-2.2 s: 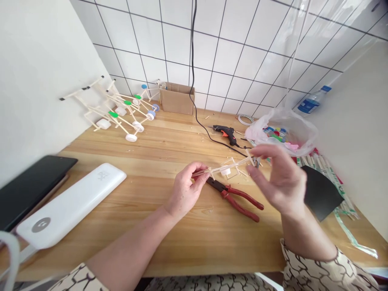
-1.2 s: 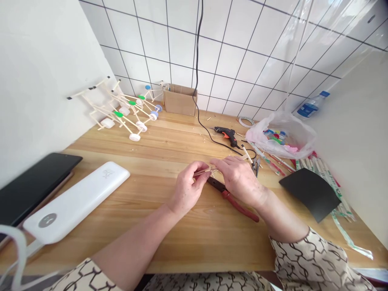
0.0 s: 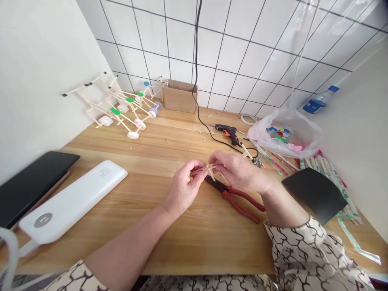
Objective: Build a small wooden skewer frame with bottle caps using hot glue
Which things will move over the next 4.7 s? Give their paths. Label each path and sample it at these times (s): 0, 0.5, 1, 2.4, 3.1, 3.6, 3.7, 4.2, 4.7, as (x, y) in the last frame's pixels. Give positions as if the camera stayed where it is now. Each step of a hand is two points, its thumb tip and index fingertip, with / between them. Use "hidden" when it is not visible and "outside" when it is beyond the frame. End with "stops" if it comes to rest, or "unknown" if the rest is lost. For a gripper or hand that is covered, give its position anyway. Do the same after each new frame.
right hand: (218, 168)/(210, 166) (211, 172)/(209, 169) (209, 171)/(208, 168) (212, 172)/(211, 173) (211, 173)/(208, 174) (211, 173)/(211, 176) stops

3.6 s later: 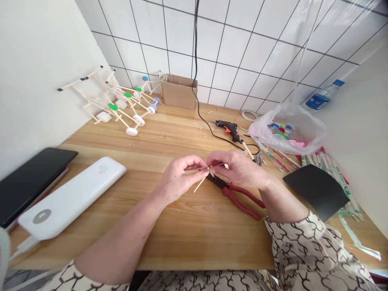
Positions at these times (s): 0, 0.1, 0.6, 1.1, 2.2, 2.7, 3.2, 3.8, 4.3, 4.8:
left hand: (211, 173)/(207, 170) (211, 173)/(208, 171) (210, 172)/(206, 168) (205, 168)/(205, 165) (202, 168)/(203, 169) (202, 168)/(203, 169) (203, 168)/(203, 169) (206, 171)/(205, 168) (205, 168)/(205, 171) (205, 167)/(206, 171)

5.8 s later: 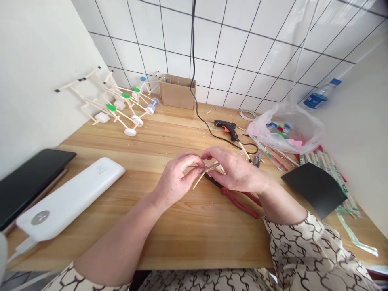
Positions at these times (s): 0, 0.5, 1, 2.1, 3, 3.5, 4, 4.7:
left hand: (202, 166)/(204, 169) (202, 166)/(204, 170) (199, 163)/(201, 163) (200, 165)/(200, 164) (201, 173)/(201, 176) (200, 173)/(200, 177) (199, 161)/(198, 160) (204, 165)/(204, 163)
right hand: (214, 171)/(203, 164) (207, 169)/(205, 169) (209, 167)/(209, 169) (211, 164)/(213, 165) (213, 163)/(213, 163) (215, 164)/(214, 164) (213, 164)/(214, 165) (211, 165)/(213, 167)

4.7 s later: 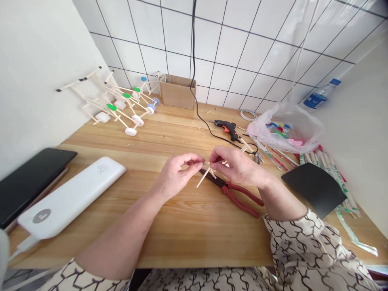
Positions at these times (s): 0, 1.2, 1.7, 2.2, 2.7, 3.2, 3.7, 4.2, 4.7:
wooden skewer frame with white bottle cap: (222, 162) (226, 157) (227, 156) (226, 156) (223, 159) (225, 157) (229, 157) stops
left hand: (204, 164)/(204, 163) (196, 155)/(195, 158) (202, 149)/(201, 151) (208, 152)/(204, 153) (203, 152)/(202, 155) (207, 152)/(204, 156) (208, 153)/(205, 156) (208, 153)/(206, 157) (209, 154)/(208, 158)
right hand: (211, 165)/(213, 166) (216, 160)/(217, 161) (218, 159)/(218, 160) (217, 159)/(218, 161) (213, 160)/(215, 162) (214, 161)/(216, 163) (218, 160)/(219, 162) stops

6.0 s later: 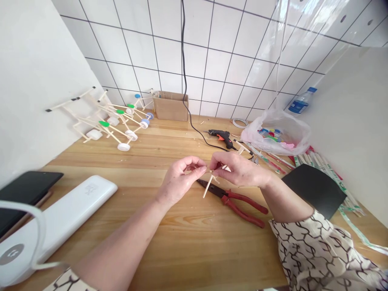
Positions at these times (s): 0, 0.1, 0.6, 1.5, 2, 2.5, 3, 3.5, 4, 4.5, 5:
wooden skewer frame with white bottle cap: (224, 167) (225, 167) (224, 168) (224, 168) (224, 167) (226, 166) (226, 165) (224, 165) (221, 154) (219, 150) (216, 150)
left hand: (208, 168)/(207, 167) (208, 170)/(208, 169) (210, 172)/(212, 174) (209, 172)/(211, 174) (210, 173)/(210, 174) (208, 173)/(210, 175) (211, 173)/(212, 177) (206, 167)/(207, 168) (202, 164)/(202, 169) (201, 166)/(201, 169) (201, 169)/(203, 172)
right hand: (215, 172)/(215, 174) (215, 172)/(215, 174) (213, 173)/(213, 175) (212, 175)/(211, 175) (218, 171)/(210, 171) (237, 153)/(241, 145) (240, 153)/(238, 153) (237, 150)/(233, 151) (231, 138)/(227, 141) (225, 136)/(222, 139) (221, 136)/(219, 138)

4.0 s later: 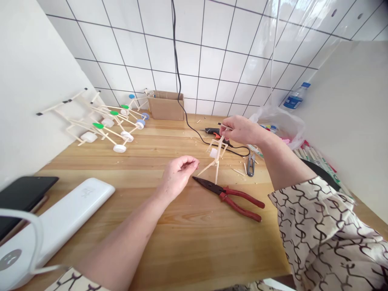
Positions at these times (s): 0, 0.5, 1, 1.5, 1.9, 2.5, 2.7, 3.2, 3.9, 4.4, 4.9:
wooden skewer frame with white bottle cap: (218, 151) (215, 148) (213, 148) (213, 149) (214, 149) (210, 149) stops
left hand: (199, 162)/(199, 167) (197, 164)/(198, 167) (198, 167)/(201, 170) (196, 168)/(200, 168) (198, 170)/(201, 171) (200, 172)/(202, 173) (200, 172)/(202, 173) (200, 171)/(202, 174) (200, 171)/(203, 173) (200, 170)/(203, 173) (200, 165)/(204, 163)
right hand: (227, 136)/(223, 138) (221, 134)/(218, 137) (217, 134)/(215, 136) (221, 135)/(218, 131) (223, 134)/(218, 132) (218, 138)/(217, 129) (225, 146)/(224, 142) (215, 176)/(216, 179) (215, 174)/(216, 177) (219, 173)/(219, 174) (219, 171)/(217, 173)

